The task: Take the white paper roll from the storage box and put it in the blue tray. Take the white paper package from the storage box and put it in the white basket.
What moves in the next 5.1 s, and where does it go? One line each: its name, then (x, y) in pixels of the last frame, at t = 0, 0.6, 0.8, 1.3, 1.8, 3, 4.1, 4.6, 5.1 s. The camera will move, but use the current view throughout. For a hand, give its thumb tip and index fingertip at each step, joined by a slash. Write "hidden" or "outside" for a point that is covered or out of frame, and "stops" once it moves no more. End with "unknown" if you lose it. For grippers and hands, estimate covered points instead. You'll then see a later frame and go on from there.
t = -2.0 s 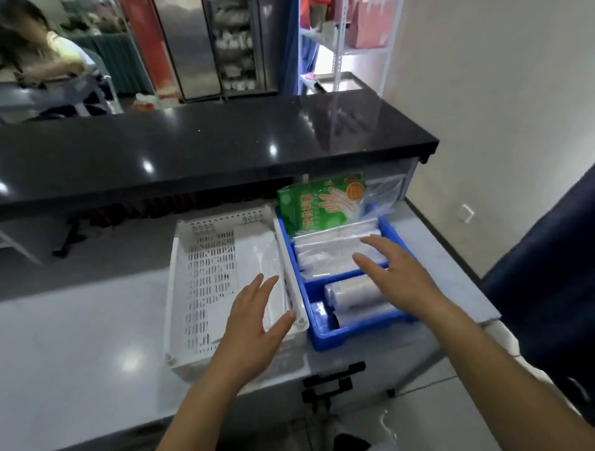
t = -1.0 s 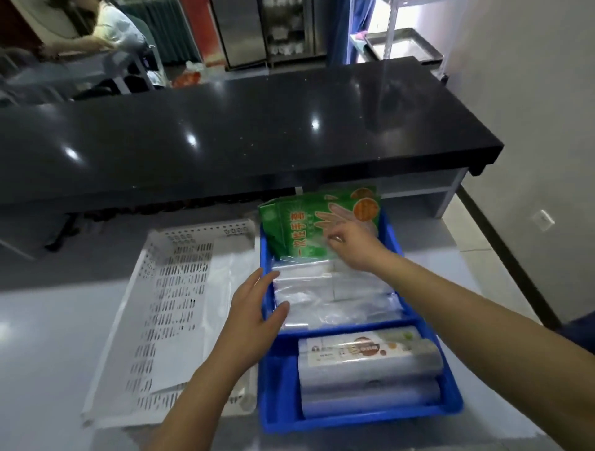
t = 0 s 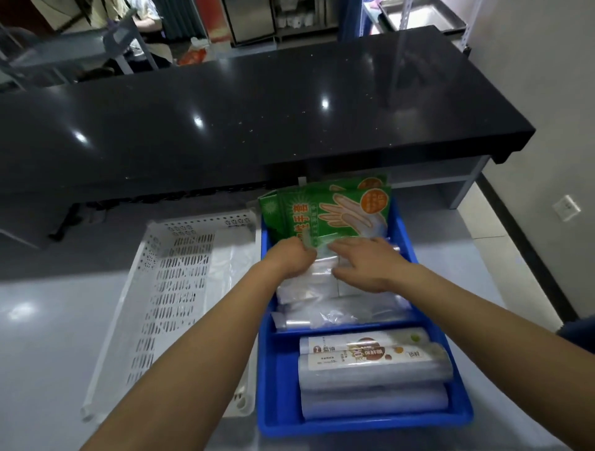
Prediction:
left hand: (313, 249)/(307, 261) (324, 278)/(320, 273) (322, 277)/(320, 245) (209, 391)/(191, 337) outside outside outside outside outside
right hand: (332, 267)/(328, 242) (321, 264)/(327, 253) (340, 265)/(341, 239) (233, 356)/(239, 302) outside outside outside outside outside

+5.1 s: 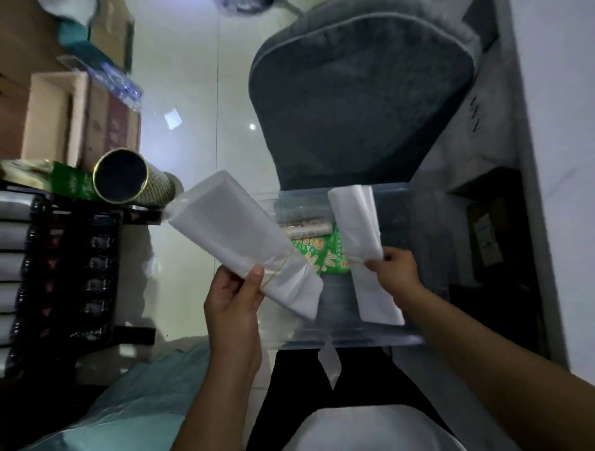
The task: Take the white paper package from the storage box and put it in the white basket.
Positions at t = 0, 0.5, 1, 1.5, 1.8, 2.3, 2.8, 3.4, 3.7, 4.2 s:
white folded bag bundle with rubber band: (364, 255) (504, 392) outside outside outside outside hidden hidden hidden hidden
white folded bag bundle with rubber band: (247, 245) (377, 258) outside outside outside outside outside outside outside outside
left hand: (260, 267)/(254, 251) (375, 273)/(386, 250) outside outside outside outside unknown
right hand: (366, 264)/(367, 258) (507, 404)/(522, 388) unknown

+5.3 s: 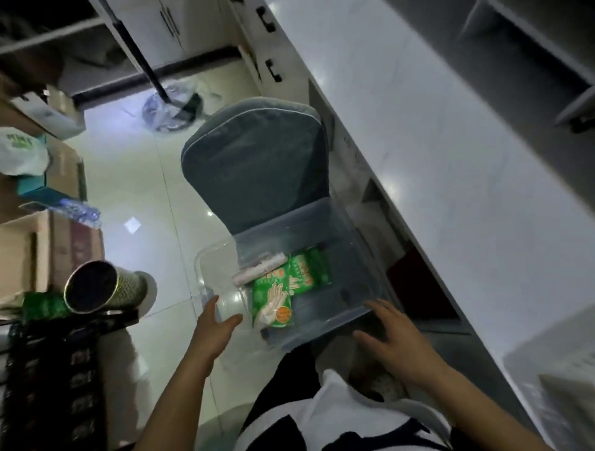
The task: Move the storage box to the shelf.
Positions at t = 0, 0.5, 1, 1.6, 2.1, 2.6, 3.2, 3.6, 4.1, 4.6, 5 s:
clear plastic storage box: (293, 284) (293, 284) (290, 281) (282, 303) (277, 361) outside outside outside outside outside outside
left hand: (244, 315)/(224, 293) (225, 314)/(195, 310) (220, 319)/(201, 316) (199, 319)/(191, 305) (201, 326)/(207, 318) (353, 444)/(366, 441) outside outside outside outside outside
right hand: (353, 335)/(362, 301) (352, 270)/(366, 272) (351, 248)/(368, 246) (354, 280)/(364, 275) (368, 417)/(374, 413) outside unknown

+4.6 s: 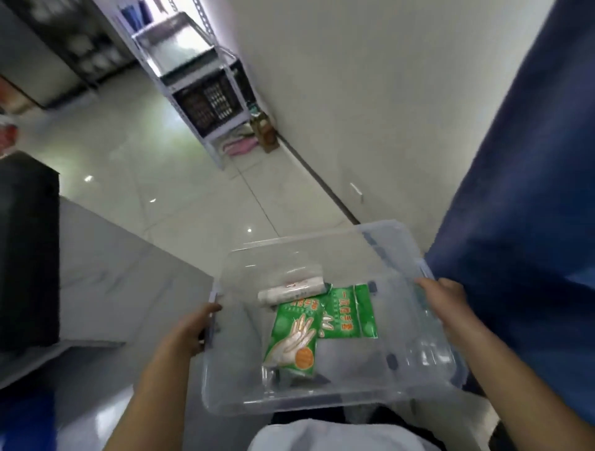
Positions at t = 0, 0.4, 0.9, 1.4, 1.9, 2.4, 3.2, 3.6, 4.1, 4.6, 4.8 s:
clear plastic storage box: (325, 321) (272, 213) (204, 132) (125, 120) (62, 100) (67, 77) (83, 71) (95, 88) (145, 123) (154, 125) (154, 125)
left hand: (225, 311)/(222, 320) (185, 223)/(190, 224) (138, 144)/(142, 153) (66, 138)/(70, 146) (13, 120)/(18, 128) (20, 83)/(20, 86) (70, 60)/(67, 61) (86, 68)/(84, 68) (140, 101)/(141, 103) (153, 104)/(153, 104) (149, 104)/(153, 103)
right hand: (416, 282)/(418, 293) (330, 155)/(332, 162) (232, 65)/(238, 74) (137, 61)/(143, 70) (68, 45)/(66, 46) (82, 40)/(90, 48) (91, 55)/(87, 55) (96, 80)/(100, 90) (146, 122)/(149, 128) (168, 100)/(173, 96) (171, 103)/(173, 102)

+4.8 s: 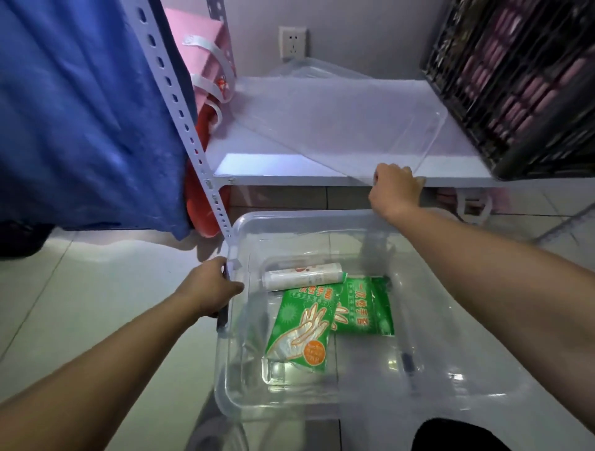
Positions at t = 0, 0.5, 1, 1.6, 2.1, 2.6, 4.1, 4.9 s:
clear plastic storage box: (358, 321) (358, 321) (358, 321) (358, 321) (358, 321) (358, 321) (398, 308) (327, 302)
clear plastic box lid: (339, 121) (401, 121) (527, 130) (383, 315) (353, 306) (355, 303) (402, 280) (328, 278)
left hand: (241, 283)/(237, 269) (264, 237)/(238, 193) (260, 120)/(239, 102) (246, 250)/(238, 256) (229, 306)/(221, 287) (238, 309)/(230, 301) (251, 269)/(257, 251) (212, 293)/(207, 280)
right hand: (382, 190)/(376, 183) (475, 186)/(463, 155) outside (515, 236)/(525, 195) (489, 315)/(487, 298) (486, 300)/(486, 293) outside (459, 311)/(449, 312)

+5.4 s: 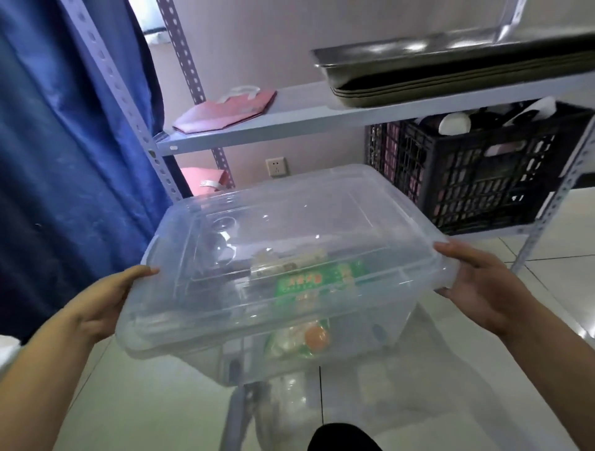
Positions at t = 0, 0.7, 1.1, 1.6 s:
clear plastic storage box: (293, 284) (323, 238) (306, 225) (298, 202)
clear plastic box lid: (288, 246) (318, 202) (297, 187) (290, 164)
left hand: (160, 273)/(171, 281) (209, 240)/(212, 209) (206, 255)/(186, 197) (213, 207)/(202, 197)
right hand: (433, 249)/(417, 232) (404, 258)/(423, 201) (370, 215)/(400, 183) (356, 174)/(373, 156)

